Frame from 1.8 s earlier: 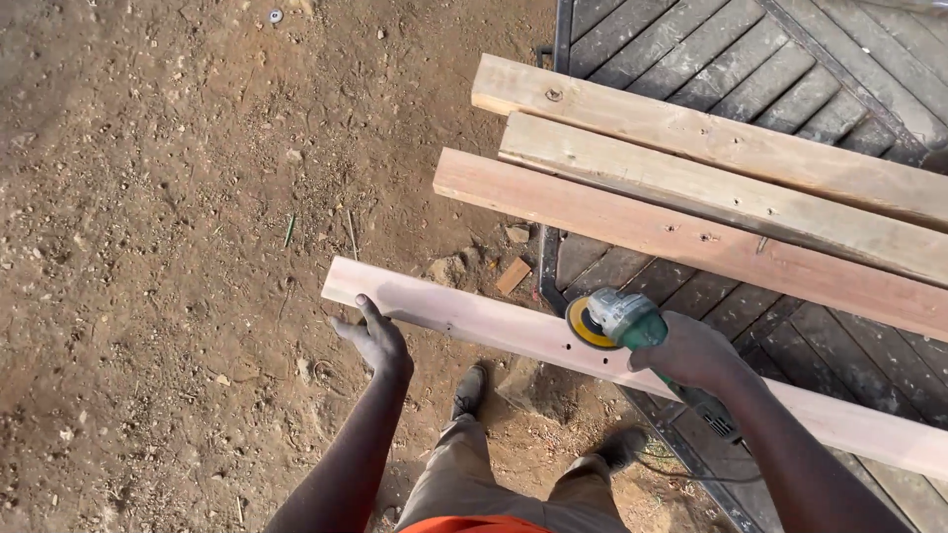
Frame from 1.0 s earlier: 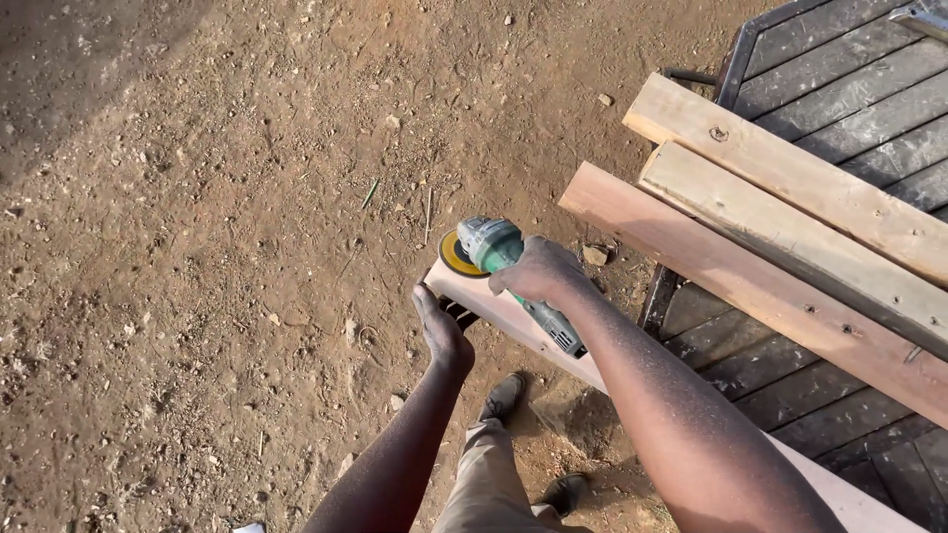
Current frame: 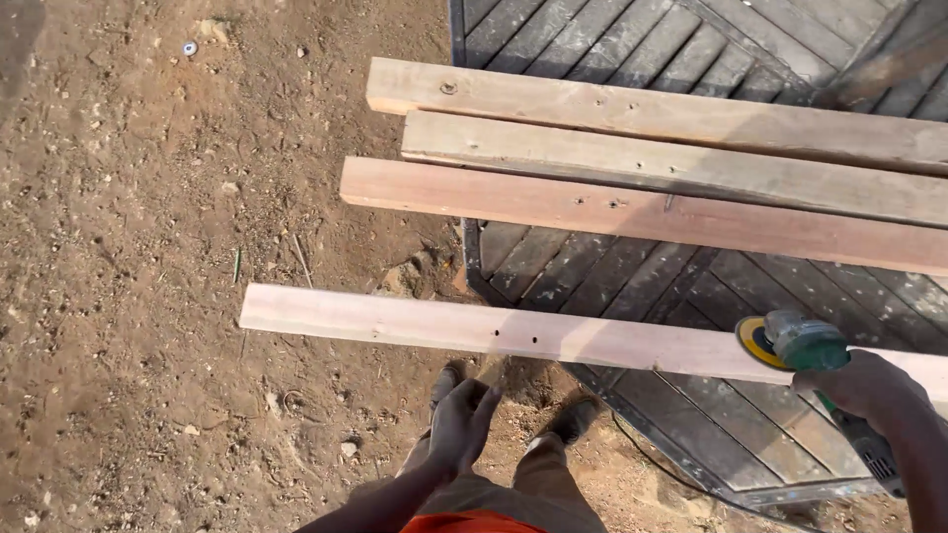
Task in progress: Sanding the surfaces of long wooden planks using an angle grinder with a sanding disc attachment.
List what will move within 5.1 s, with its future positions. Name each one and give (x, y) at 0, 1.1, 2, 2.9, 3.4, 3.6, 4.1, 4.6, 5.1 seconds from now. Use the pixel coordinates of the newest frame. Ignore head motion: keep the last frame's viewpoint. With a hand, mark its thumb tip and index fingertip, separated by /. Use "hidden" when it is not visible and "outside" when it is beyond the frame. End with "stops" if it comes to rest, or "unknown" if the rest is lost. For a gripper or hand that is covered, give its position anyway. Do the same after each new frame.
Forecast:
green angle grinder with yellow sanding disc: (815, 355) outside outside (920, 441) outside outside (705, 403) (812, 399) (589, 372)
long pale pink wooden plank: (721, 355) (726, 354) (705, 356) (725, 354) (729, 355) (732, 358) (746, 362) stops
left hand: (500, 387)/(492, 408) (683, 376)/(677, 319) (674, 378)/(661, 317) (661, 374)/(681, 323) (594, 409)/(618, 349) (572, 418)/(599, 356) (580, 398)/(577, 347) (360, 334)/(313, 300) (349, 321)/(301, 286)
right hand: (792, 383)/(825, 395) outside outside (907, 471)/(936, 458) (927, 481)/outside outside (701, 435)/(728, 399) (774, 421)/(830, 423) (577, 405)/(613, 377)

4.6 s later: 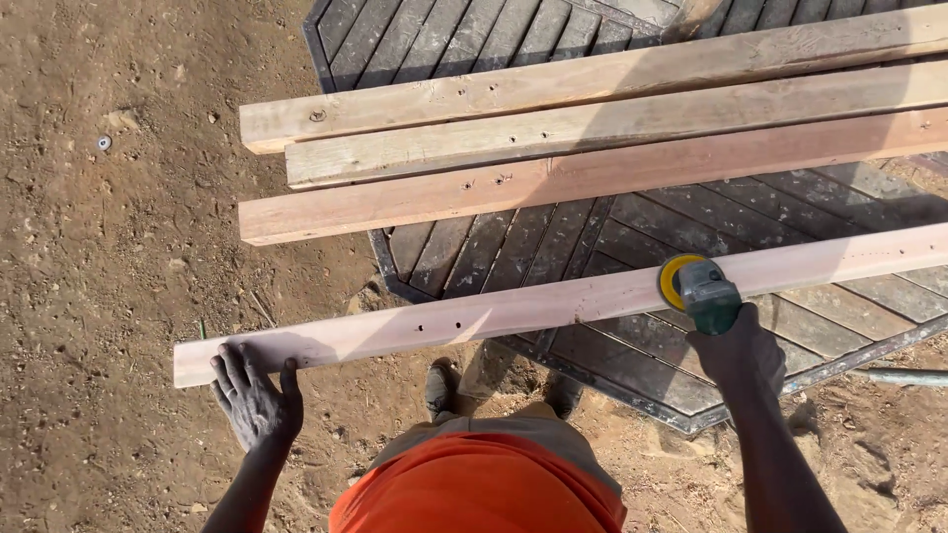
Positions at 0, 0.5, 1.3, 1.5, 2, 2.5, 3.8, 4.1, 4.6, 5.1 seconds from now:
green angle grinder with yellow sanding disc: (713, 306) (510, 339) (502, 343) (644, 300) (588, 309) (662, 304) (415, 346) (427, 358) (462, 368) (605, 356)
long pale pink wooden plank: (644, 290) (640, 291) (679, 286) (712, 278) (778, 256) (779, 260) (670, 285) (690, 281) (712, 276) (763, 267)
left hand: (288, 363)/(236, 344) (273, 353)/(219, 334) (284, 331)/(192, 339) (320, 334)/(228, 347) (377, 313)/(333, 323) (344, 328)/(344, 329) (286, 331)/(349, 340) (281, 335)/(350, 339) (292, 327)/(350, 339) (296, 327)/(351, 343)
right hand: (686, 336)/(735, 323) (506, 372)/(531, 337) (500, 374)/(522, 335) (624, 332)/(666, 311) (560, 335)/(615, 308) (643, 333)/(683, 322) (417, 383)/(436, 339) (432, 396)/(451, 353) (459, 404)/(485, 368) (586, 391)/(626, 366)

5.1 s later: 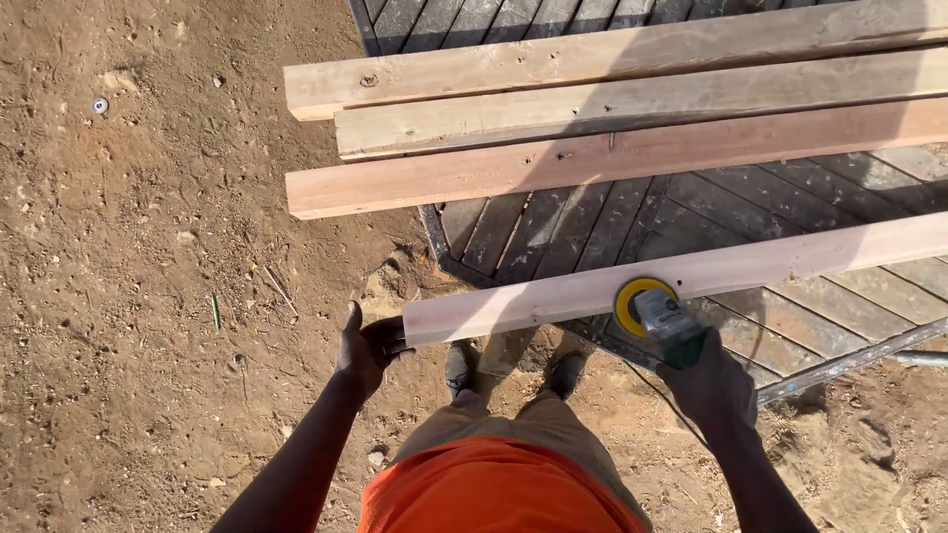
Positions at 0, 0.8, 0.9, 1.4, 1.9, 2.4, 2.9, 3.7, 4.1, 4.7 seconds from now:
green angle grinder with yellow sanding disc: (677, 335) (810, 306) (885, 293) (832, 287) outside (787, 291) outside outside (856, 287) outside
long pale pink wooden plank: (852, 247) (904, 239) (908, 236) (847, 249) (693, 275) (740, 272) (734, 274) (736, 273) (739, 276) (643, 291)
left hand: (352, 302)/(405, 319) (487, 299)/(441, 272) (573, 307)/(525, 259) (673, 304)/(683, 253) (534, 340)/(534, 288) (666, 316)/(639, 256) (671, 315)/(658, 267) (684, 313)/(680, 252) (712, 310)/(708, 262) (616, 365)/(613, 308)
right hand: (659, 369)/(697, 345) (793, 337)/(826, 320) (862, 320)/(908, 310) (821, 321)/(855, 297) (938, 296)/outside (791, 320)/(807, 283) (941, 281)/outside outside (858, 315)/(873, 289) outside

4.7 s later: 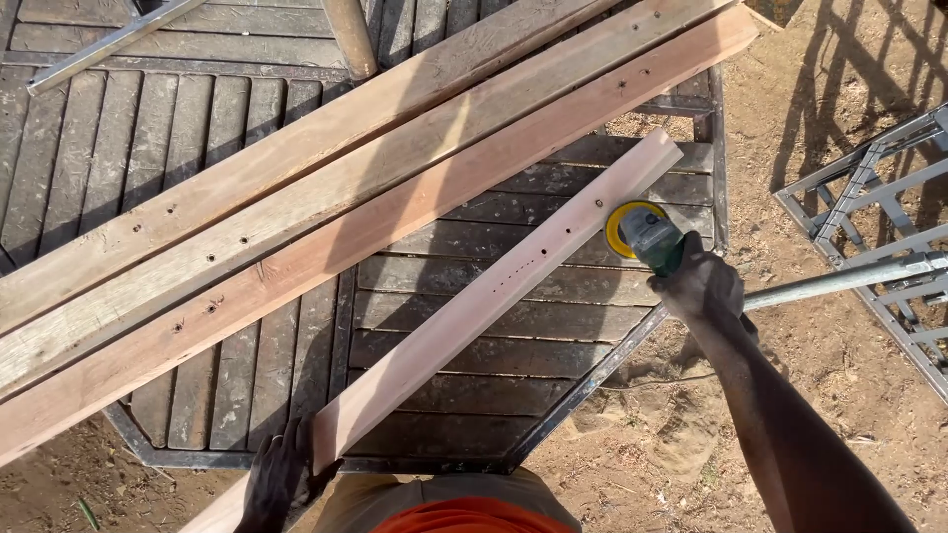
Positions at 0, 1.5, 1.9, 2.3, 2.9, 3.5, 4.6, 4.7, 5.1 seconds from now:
green angle grinder with yellow sanding disc: (662, 249) (561, 257) (700, 146) (565, 254) (704, 148) (709, 140) (584, 274) (592, 266) (745, 220)
long pale pink wooden plank: (370, 397) (385, 385) (385, 385) (385, 387) (389, 383) (390, 378) (379, 384) (374, 388) (354, 404)
left hand: (356, 493)/(327, 439) (432, 356)/(437, 308) (434, 353)/(438, 306) (438, 355)/(438, 307) (442, 356)/(437, 306) (452, 356)/(437, 307) (456, 354)/(439, 304) (447, 365)/(425, 312) (381, 490)/(356, 424)
right hand: (649, 281)/(681, 258) (577, 286)/(582, 251) (683, 178)/(725, 153) (583, 285)/(589, 250) (686, 182)/(730, 149) (690, 172)/(730, 138) (592, 301)/(598, 268) (599, 292)/(607, 265) (714, 246)/(749, 232)

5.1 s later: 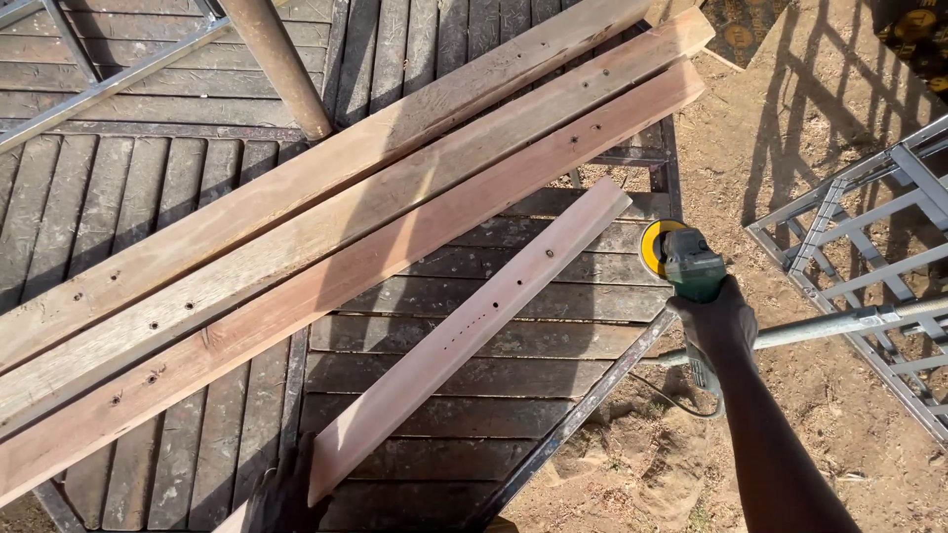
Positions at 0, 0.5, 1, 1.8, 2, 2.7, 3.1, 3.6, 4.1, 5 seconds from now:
green angle grinder with yellow sanding disc: (695, 275) (652, 339) (584, 317) (533, 343) (463, 397) (666, 248) (624, 281) (634, 252) (634, 251) (581, 271)
long pale pink wooden plank: (311, 468) (331, 449) (330, 442) (300, 458) (276, 475) (305, 455) (325, 442) (360, 423) (366, 414) (371, 412)
left hand: outside/(310, 491) (318, 463)/(325, 445) (321, 451)/(336, 415) (317, 449)/(331, 420) (335, 459)/(327, 423) (346, 459)/(334, 416) (371, 442)/(347, 398) (438, 382)/(431, 355) (431, 366)/(434, 346) (420, 369)/(431, 347)
right hand: (665, 303)/(701, 287) (630, 373)/(669, 347) (579, 356)/(606, 325) (526, 386)/(557, 355) (465, 441)/(485, 392) (646, 281)/(689, 256) (615, 316)/(649, 291) (634, 284)/(651, 250) (640, 286)/(653, 254) (591, 299)/(599, 256)

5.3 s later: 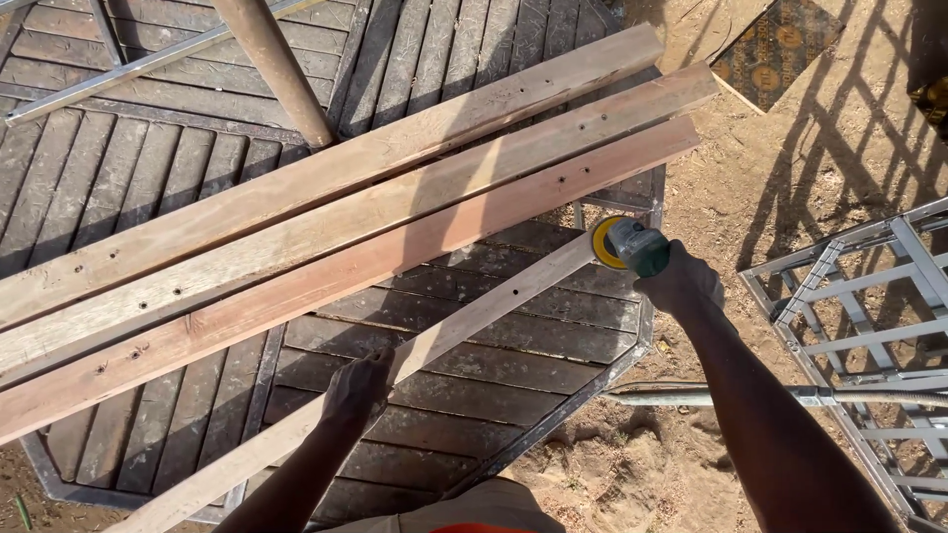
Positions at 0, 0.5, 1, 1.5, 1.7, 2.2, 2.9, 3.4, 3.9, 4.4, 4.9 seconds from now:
green angle grinder with yellow sanding disc: (646, 253) (504, 342) (654, 246) (520, 330) (593, 283) (436, 385) (311, 456) (401, 403) (269, 470) (341, 436) (336, 446)
long pale pink wooden plank: (314, 417) (313, 419) (318, 414) (311, 419) (297, 425) (262, 450) (241, 470) (259, 456) (208, 490) (214, 485) (240, 467)
left hand: (386, 389)/(388, 361) (383, 389)/(383, 362) (384, 389)/(386, 356) (385, 391)/(383, 359) (385, 385)/(383, 355) (353, 425)/(333, 360) (183, 530)/(176, 488) outside/(161, 503) outside/(148, 505) outside/(144, 509) outside/(138, 512)
right hand: (636, 286)/(664, 257) (516, 365)/(519, 319) (642, 281)/(673, 255) (529, 359)/(542, 301) (587, 320)/(615, 286) (443, 416)/(462, 363) (313, 489)/(335, 439) (388, 442)/(432, 391) (271, 504)/(298, 434) (328, 474)/(364, 424) (322, 489)/(360, 451)

